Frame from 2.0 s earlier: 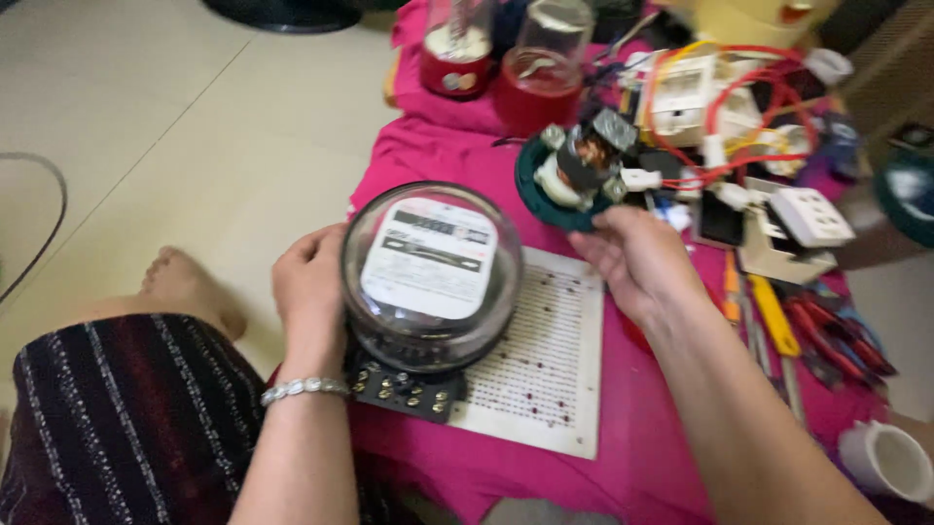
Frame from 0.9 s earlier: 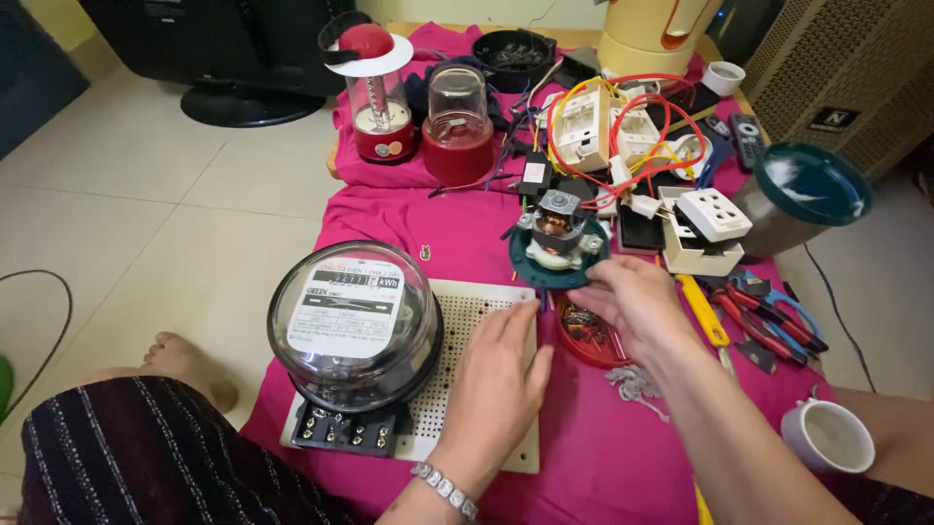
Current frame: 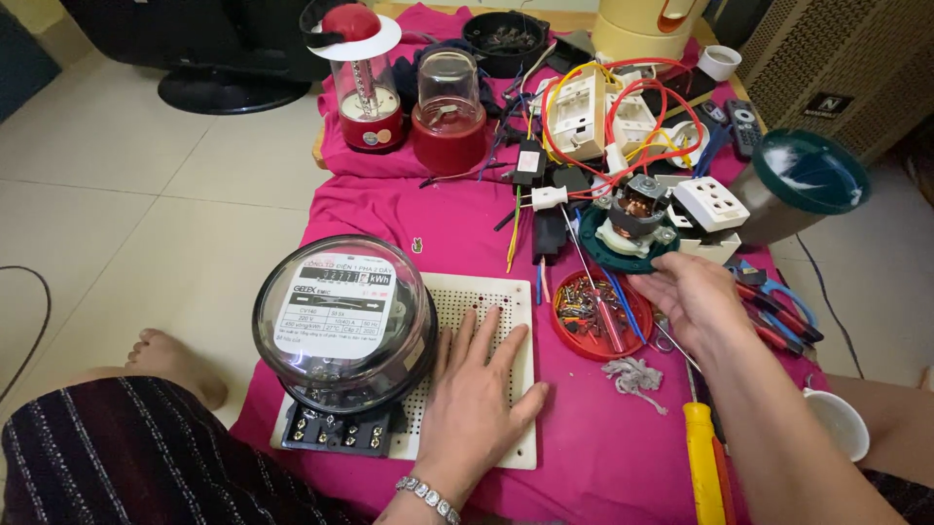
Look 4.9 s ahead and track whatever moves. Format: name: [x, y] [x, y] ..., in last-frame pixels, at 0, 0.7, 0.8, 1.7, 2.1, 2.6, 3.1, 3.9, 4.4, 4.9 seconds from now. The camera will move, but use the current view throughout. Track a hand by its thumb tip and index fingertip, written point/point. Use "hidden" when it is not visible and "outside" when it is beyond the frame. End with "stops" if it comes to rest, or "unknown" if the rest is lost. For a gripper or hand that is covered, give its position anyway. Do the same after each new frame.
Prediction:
electric meter with glass dome: [344, 330] [344, 330] [344, 330] [344, 330] [349, 327] [346, 288] [382, 186] [388, 176] [389, 183] [396, 180]
white perforated board: [420, 379] [420, 379] [420, 379] [420, 379] [420, 379] [420, 379] [420, 379] [420, 379] [420, 379] [380, 278]
left hand: [543, 389]/[519, 327] [545, 390]/[520, 328] [544, 389]/[519, 327] [506, 391]/[472, 313] [411, 379]/[266, 373] [401, 316]/[233, 310] [287, 123]/[335, 102] [283, 121]/[328, 111] [363, 259]/[310, 200] [330, 285]/[293, 275]
right hand: [664, 259]/[656, 258] [670, 259]/[656, 259] [670, 258]/[655, 260] [491, 285]/[485, 277] [415, 244]/[376, 258] [415, 218]/[365, 228] [423, 169]/[440, 158] [409, 172]/[430, 163] [409, 228]/[442, 186] [431, 291]/[453, 260]

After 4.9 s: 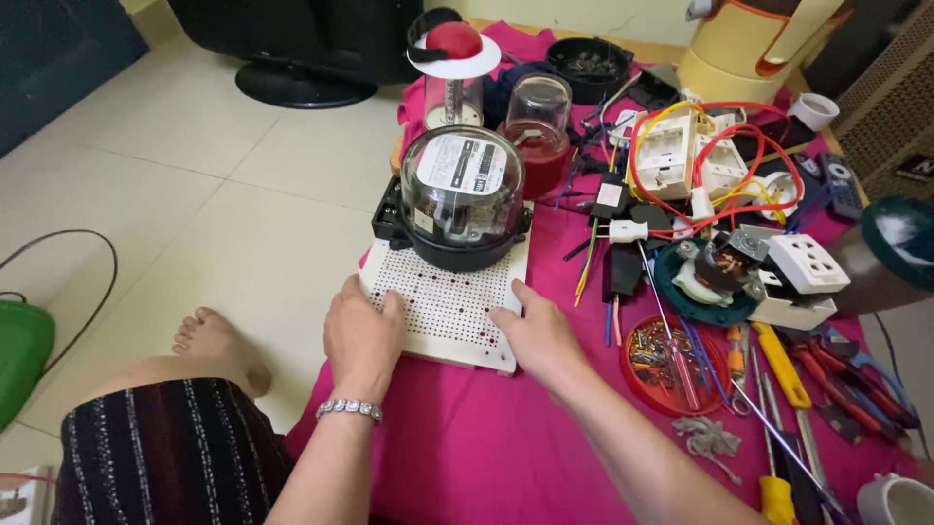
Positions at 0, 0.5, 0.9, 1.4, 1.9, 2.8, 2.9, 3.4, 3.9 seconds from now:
small clear blender jar with red base: [536, 134] [536, 134] [536, 134] [545, 111] [549, 98] [621, 380] [623, 392] [619, 408] [619, 403]
left hand: [392, 295]/[356, 279] [401, 300]/[361, 278] [534, 299]/[544, 260] [537, 280]/[533, 266] [529, 278]/[524, 266] [597, 401]/[591, 340] [626, 440]/[595, 350] [657, 460]/[616, 352] [658, 452]/[614, 346]
right hand: [493, 316]/[515, 285] [493, 330]/[519, 285] [564, 231]/[569, 218] [536, 133]/[595, 99] [524, 106]/[574, 82] [606, 428]/[655, 348] [605, 443]/[658, 354] [687, 443]/[674, 381] [740, 467]/[741, 462]

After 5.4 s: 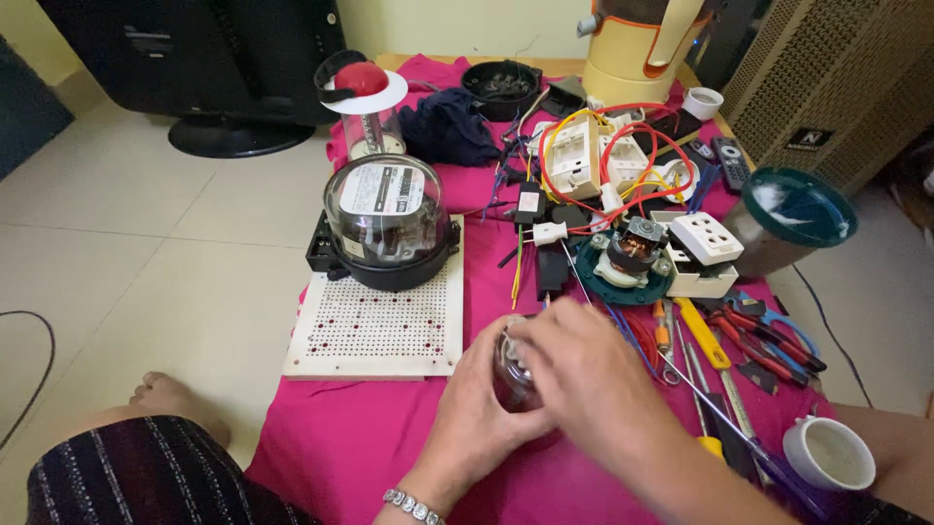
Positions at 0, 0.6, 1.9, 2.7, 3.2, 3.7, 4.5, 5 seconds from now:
small grey rag: [511, 349] [551, 378] [580, 381] [584, 357] [584, 374] [584, 389] [582, 390] [528, 301]
left hand: [559, 413]/[522, 327] [558, 414]/[523, 324] [565, 419]/[463, 303] [565, 416]/[461, 301] [564, 419]/[466, 305] [563, 424]/[483, 302] [546, 414]/[502, 289] [559, 404]/[479, 312]
right hand: [526, 354]/[514, 335] [561, 409]/[556, 383] [587, 387]/[584, 365] [572, 326]/[557, 350] [524, 324]/[511, 325] [580, 373]/[572, 353] [585, 375]/[571, 362] [546, 294]/[527, 297]

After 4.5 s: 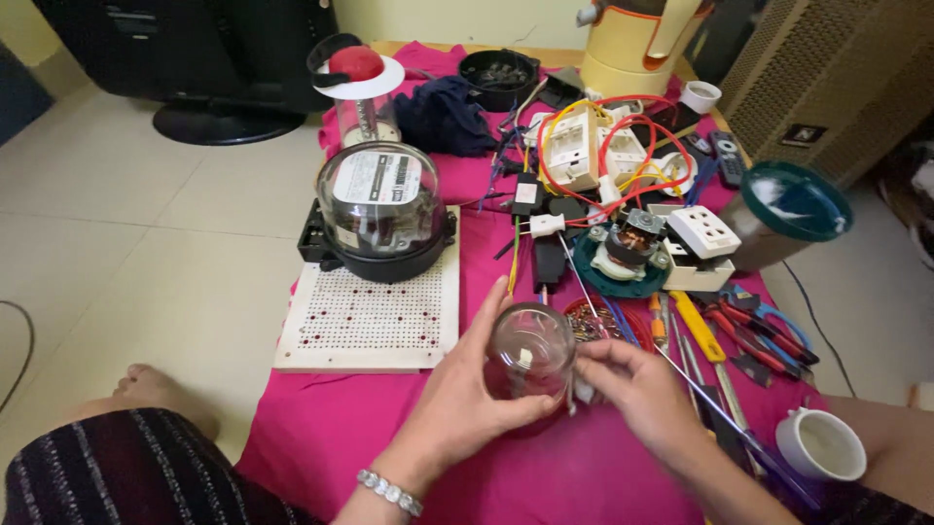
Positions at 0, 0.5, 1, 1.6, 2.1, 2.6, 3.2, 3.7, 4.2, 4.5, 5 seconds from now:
small clear blender jar with red base: [528, 360] [526, 356] [520, 354] [525, 357] [524, 347] [535, 342] [527, 325] [537, 337] [520, 332] [526, 321] [512, 312]
small grey rag: [582, 385] [531, 294] [570, 381] [567, 367] [567, 328] [580, 364] [558, 288] [569, 365] [555, 310] [565, 355] [536, 269]
left hand: [549, 409]/[504, 283] [560, 398]/[481, 306] [557, 397]/[479, 310] [555, 394]/[482, 315] [553, 400]/[502, 295] [551, 390]/[498, 276] [562, 360]/[496, 272] [550, 384]/[513, 266] [549, 360]/[491, 271] [567, 346]/[490, 259] [544, 323]/[474, 246]
right hand: [584, 369]/[570, 357] [547, 289]/[528, 291] [579, 374]/[565, 356] [572, 352]/[559, 340] [576, 323]/[554, 306] [584, 345]/[573, 326] [571, 292]/[552, 280] [584, 366]/[575, 342] [558, 291]/[548, 303] [577, 359]/[568, 331] [549, 286]/[527, 263]

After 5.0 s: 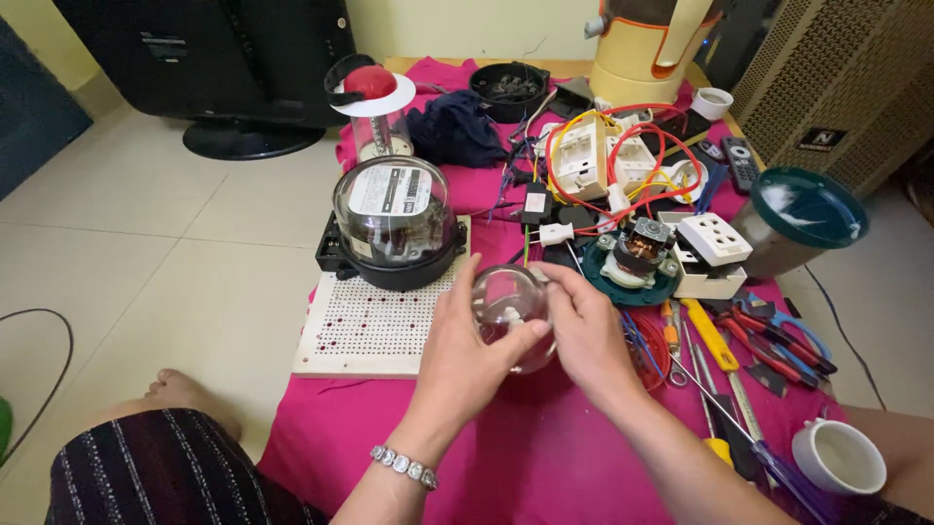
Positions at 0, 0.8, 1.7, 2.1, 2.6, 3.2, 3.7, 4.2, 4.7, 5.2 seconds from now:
small clear blender jar with red base: [514, 318] [470, 309] [454, 302] [455, 306] [449, 312] [465, 296] [475, 288] [459, 312] [484, 284] [493, 288]
small grey rag: [539, 276] [491, 272] [442, 289] [458, 273] [470, 271] [485, 268] [485, 290] [449, 270] [481, 275] [478, 337]
left hand: [545, 329]/[477, 254] [505, 303]/[431, 257] [484, 330]/[421, 274] [482, 332]/[425, 270] [494, 342]/[428, 282] [495, 339]/[429, 274] [488, 330]/[426, 275] [501, 346]/[439, 278] [431, 267]/[433, 291] [434, 271]/[450, 299]
right hand: [551, 292]/[530, 270] [508, 281]/[494, 268] [457, 301]/[443, 274] [466, 280]/[458, 261] [452, 273]/[440, 263] [492, 282]/[486, 257] [496, 304]/[488, 283] [456, 270]/[460, 267] [492, 286]/[485, 270] [499, 341]/[474, 333]

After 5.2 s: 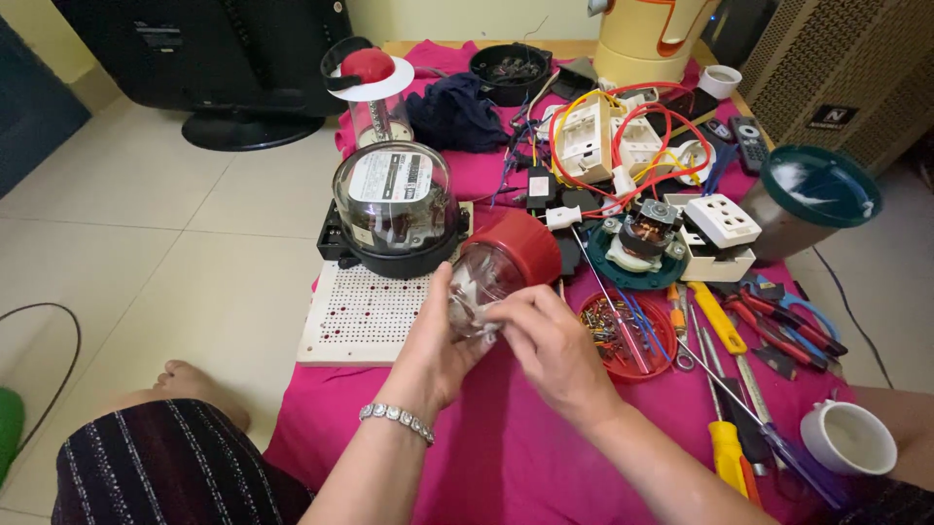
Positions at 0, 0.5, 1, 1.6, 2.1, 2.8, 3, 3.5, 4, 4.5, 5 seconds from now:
small clear blender jar with red base: [501, 271] [503, 300] [491, 304] [504, 334] [522, 342] [503, 324] [494, 338] [495, 350] [487, 359] [506, 357] [518, 365]
small grey rag: [486, 321] [535, 279] [518, 287] [528, 292] [515, 280] [530, 303] [512, 331] [504, 281] [476, 304] [533, 313] [530, 324]
left hand: [441, 254]/[457, 284] [483, 287]/[465, 283] [496, 310]/[456, 276] [504, 378]/[461, 290] [508, 400]/[489, 297] [516, 369]/[477, 292] [490, 388]/[457, 315] [480, 411]/[457, 329] [479, 413]/[474, 336] [486, 395]/[438, 313] [497, 343]/[469, 303]
right hand: [507, 325]/[482, 317] [542, 290]/[537, 266] [529, 300]/[527, 282] [541, 299]/[532, 283] [530, 279]/[522, 295] [550, 319]/[532, 288] [534, 359]/[519, 309] [520, 285]/[512, 275] [492, 304]/[484, 299] [551, 328]/[540, 303] [546, 339]/[524, 309]

